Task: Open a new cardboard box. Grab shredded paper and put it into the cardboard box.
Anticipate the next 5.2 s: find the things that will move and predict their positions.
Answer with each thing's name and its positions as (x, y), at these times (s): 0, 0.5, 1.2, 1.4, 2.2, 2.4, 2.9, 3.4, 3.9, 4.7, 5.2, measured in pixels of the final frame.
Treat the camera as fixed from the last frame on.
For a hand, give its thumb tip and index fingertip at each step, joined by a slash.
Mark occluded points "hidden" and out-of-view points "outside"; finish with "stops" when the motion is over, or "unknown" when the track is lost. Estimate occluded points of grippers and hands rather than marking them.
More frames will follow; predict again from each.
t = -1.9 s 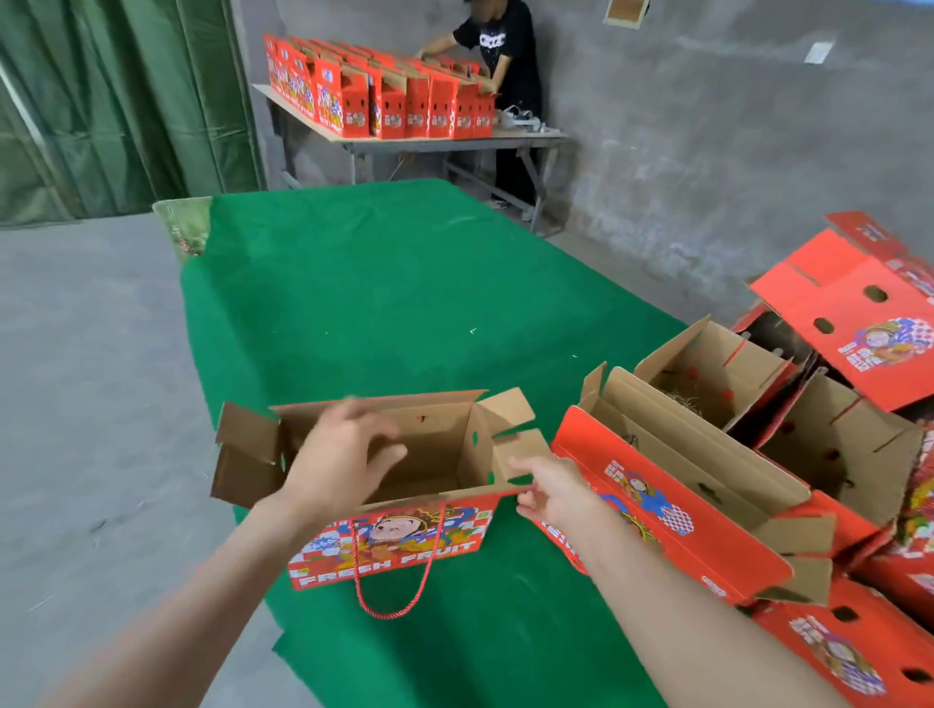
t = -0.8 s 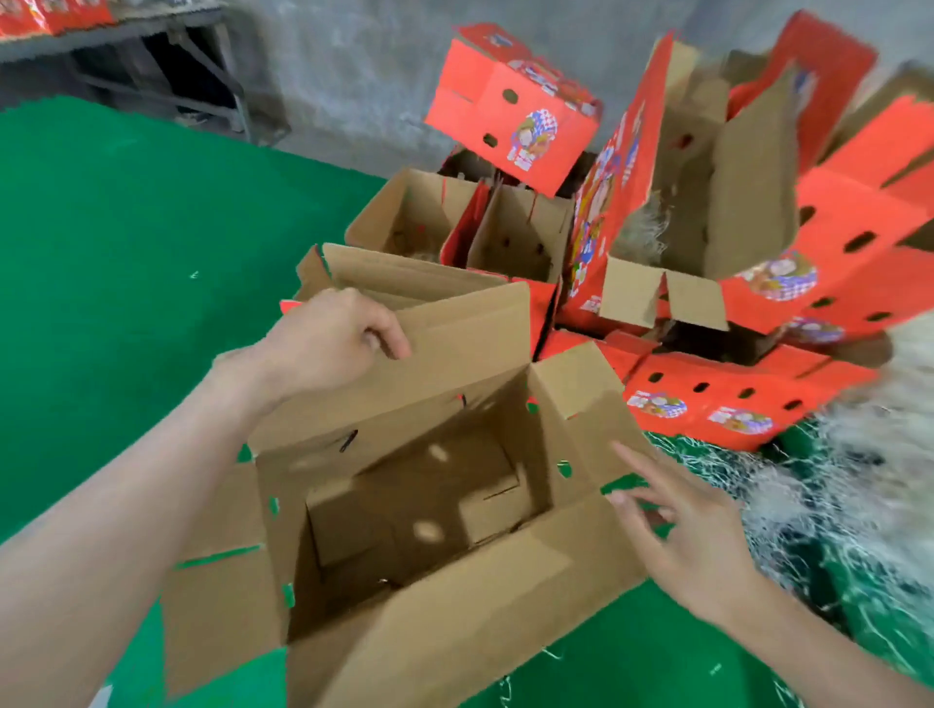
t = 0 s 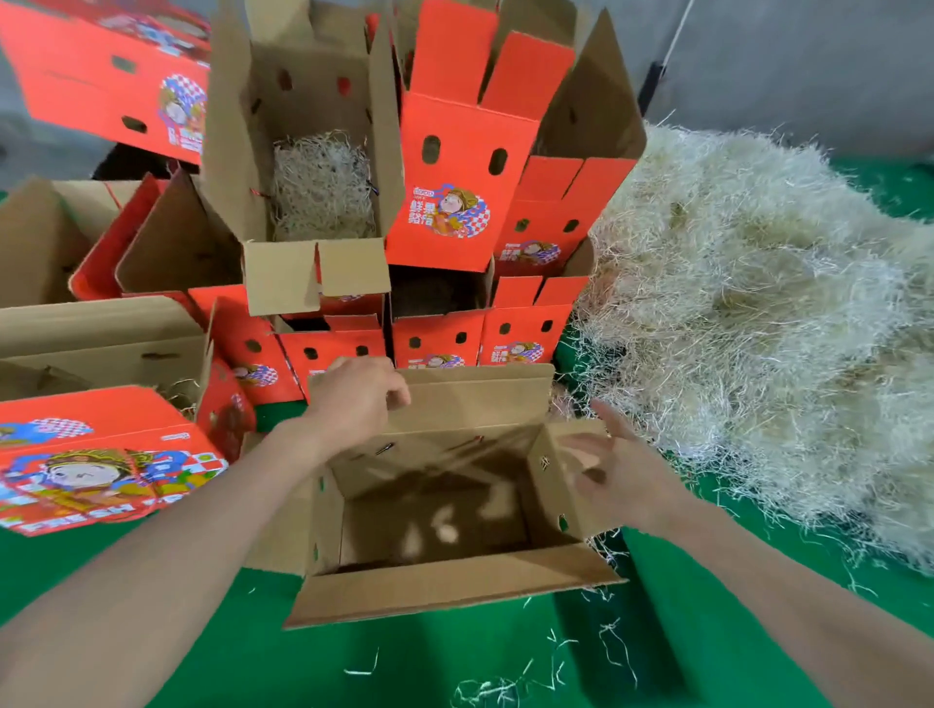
red cardboard fruit box: (438, 499) (630, 395) stops
bunch of shredded paper: hidden hidden (777, 311) (780, 285) (736, 246) (753, 224) (728, 269) (667, 314) (712, 296) (685, 269) (686, 248)
left hand: (374, 396)/(409, 411) (561, 406)/(579, 393) (716, 355)/(703, 322) (811, 319)/(725, 254) (729, 212)/(752, 211) (776, 209)/(754, 222) (684, 237)/(692, 230) (648, 308)/(636, 276) (701, 296)/(648, 270) (651, 260)/(636, 243) (690, 204)/(705, 186)
right hand: (567, 467)/(552, 442) (615, 421)/(604, 389) (805, 329)/(828, 256) (809, 290)/(791, 262) (754, 340)/(749, 289) (745, 280)/(749, 221) (800, 315)/(810, 264) (645, 398)/(647, 382) (714, 310)/(705, 303) (800, 301)/(826, 278) (680, 340)/(675, 278)

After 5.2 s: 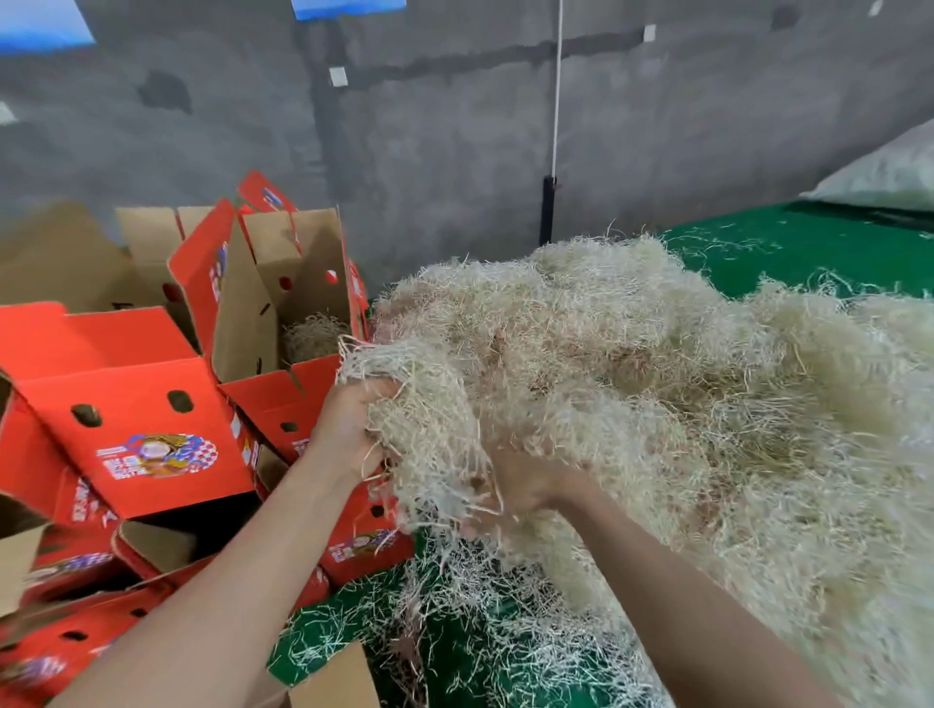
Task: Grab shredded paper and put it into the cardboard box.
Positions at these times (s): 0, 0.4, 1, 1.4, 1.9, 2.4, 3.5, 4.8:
bunch of shredded paper: (423, 431) (424, 423) (384, 408) (508, 477) (444, 341) (367, 322) outside outside
left hand: (399, 390)/(413, 366) (372, 388)/(380, 373) (345, 342)/(370, 328) (508, 485)/(515, 440) (405, 320)/(391, 302) (349, 302)/(370, 280) outside outside
right hand: (467, 528)/(472, 439) (597, 514)/(594, 438) (503, 563)/(506, 519) (546, 437)/(544, 431) (589, 456)/(598, 446) (562, 457)/(566, 432) outside outside

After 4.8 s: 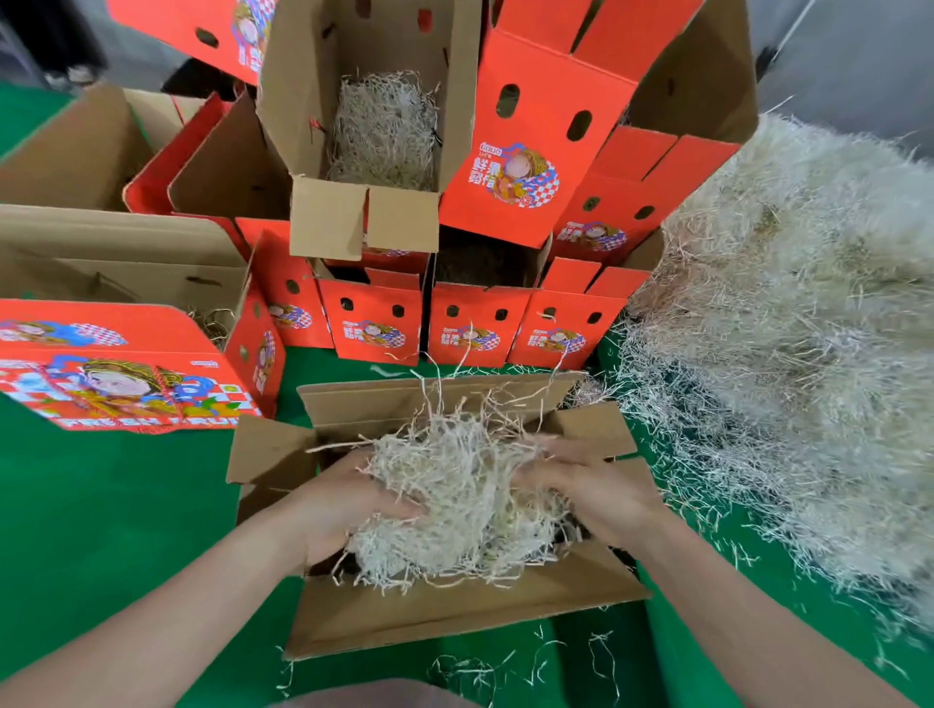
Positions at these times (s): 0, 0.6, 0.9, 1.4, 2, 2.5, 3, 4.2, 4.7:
bunch of shredded paper: (455, 499) (462, 486) (461, 486) (456, 491) (467, 489) (467, 477) (459, 497) (458, 506) (442, 503)
left hand: (430, 514)/(396, 448) (381, 465)/(349, 430) (451, 464)/(389, 439) (419, 467)/(380, 439) (460, 467)/(456, 469) (386, 482)/(400, 455) (398, 481)/(397, 488) (426, 510)/(421, 490) (373, 487)/(383, 494)
right hand: (499, 485)/(501, 447) (575, 431)/(568, 427) (497, 474)/(493, 427) (509, 467)/(512, 455) (492, 478)/(469, 457) (520, 454)/(539, 421) (515, 482)/(502, 434) (473, 488)/(464, 431) (480, 476)/(475, 464)

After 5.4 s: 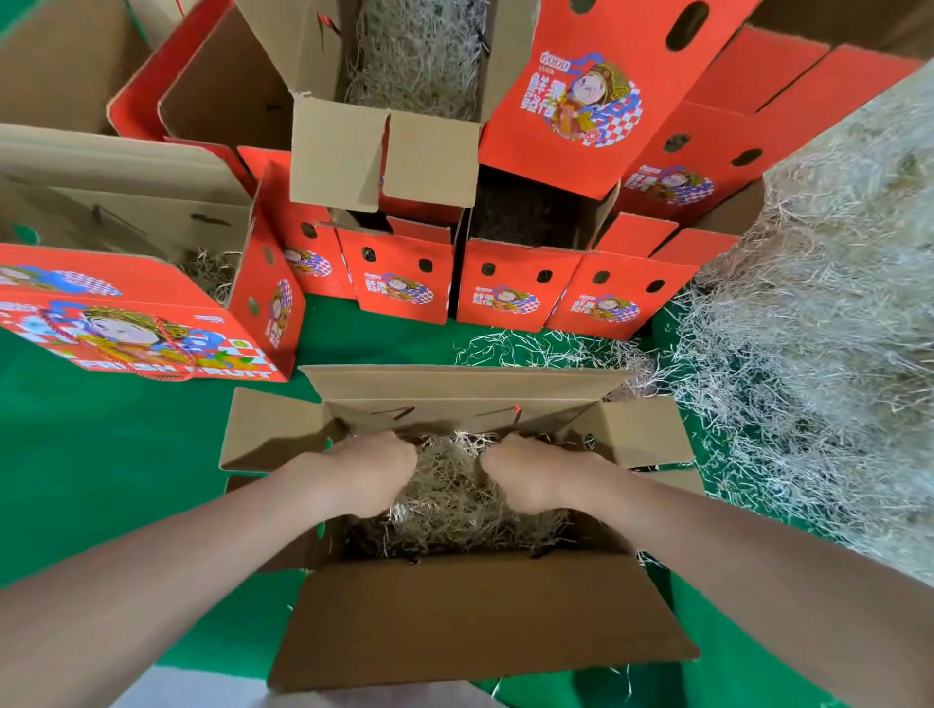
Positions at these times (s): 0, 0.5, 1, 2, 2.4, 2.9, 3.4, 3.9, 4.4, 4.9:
left hand: (370, 476)/(379, 499) (388, 449)/(399, 461) (366, 515)/(363, 511) (369, 551)/(372, 550) (385, 535)/(398, 524) (382, 495)/(391, 509) (381, 514)/(411, 490) (381, 539)/(374, 532) (367, 494)/(389, 486) (367, 528)/(364, 527)
right hand: (520, 483)/(500, 496) (430, 511)/(368, 510) (492, 473)/(466, 466) (425, 501)/(405, 468) (514, 520)/(508, 515) (484, 542)/(443, 523) (451, 501)/(446, 460) (525, 545)/(512, 538) (532, 537)/(529, 528) (518, 554)/(511, 548)

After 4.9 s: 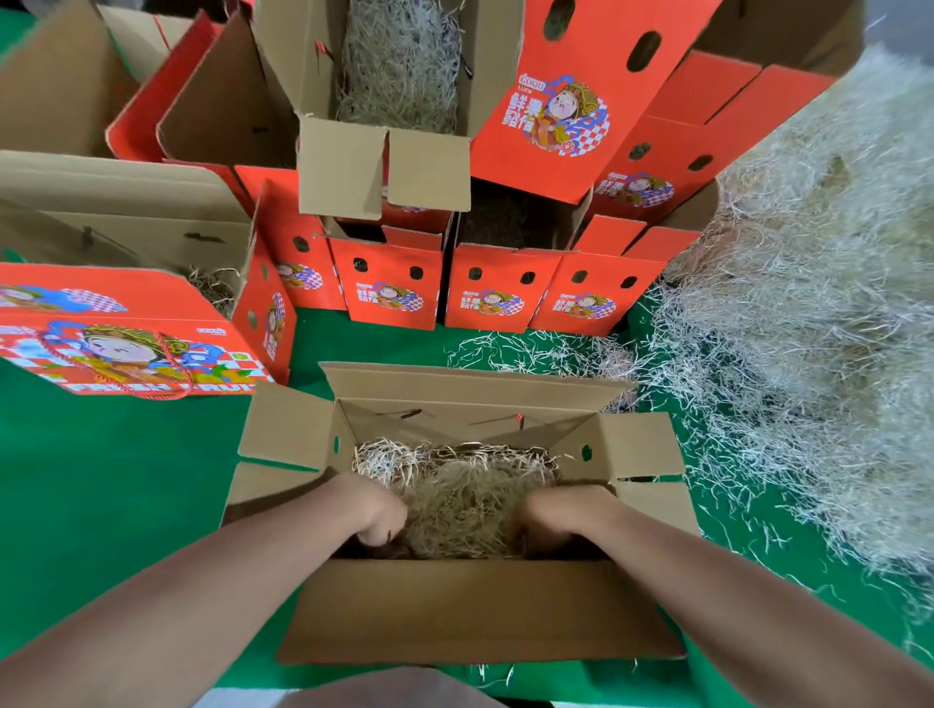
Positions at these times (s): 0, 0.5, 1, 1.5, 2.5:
red cardboard fruit box: (467, 517) (467, 517) (467, 517) (474, 499) (466, 350)
left hand: (376, 527)/(372, 527) (419, 448)/(428, 445) (263, 488)/(200, 429) (343, 531)/(338, 514) (313, 342)/(291, 311)
right hand: (523, 539)/(514, 536) (514, 466)/(490, 457) (633, 508)/(686, 428) (595, 576)/(604, 481) (574, 382)/(578, 368)

